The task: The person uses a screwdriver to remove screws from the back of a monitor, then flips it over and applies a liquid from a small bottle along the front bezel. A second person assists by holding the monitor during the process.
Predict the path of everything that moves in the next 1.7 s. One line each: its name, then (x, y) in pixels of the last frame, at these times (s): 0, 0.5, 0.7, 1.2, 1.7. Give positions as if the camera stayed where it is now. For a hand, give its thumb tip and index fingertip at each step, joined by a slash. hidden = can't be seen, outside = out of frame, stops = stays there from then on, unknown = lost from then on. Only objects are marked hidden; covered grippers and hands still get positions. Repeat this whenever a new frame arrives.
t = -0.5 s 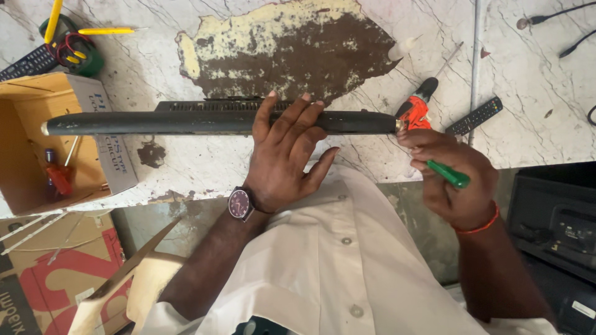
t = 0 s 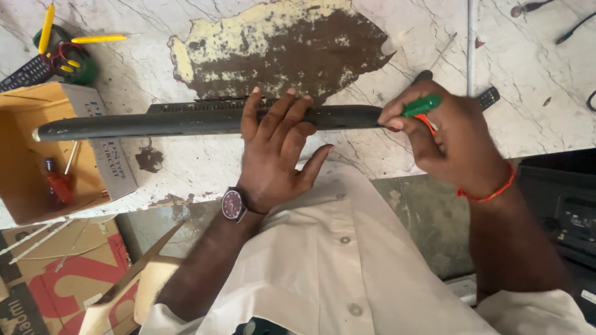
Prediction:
black monitor: (210, 122) (208, 120) (211, 119) (213, 133) (210, 137)
green-handled screwdriver: (414, 109) (404, 101) (406, 101) (396, 114) (389, 120)
left hand: (326, 144)/(309, 129) (359, 147)/(348, 124) (365, 145)/(352, 124) (381, 147)/(347, 132) (376, 142)/(346, 134)
right hand: (399, 118)/(394, 109) (396, 115)/(385, 113) (394, 115)/(386, 114) (388, 127)/(383, 125) (383, 130)/(379, 127)

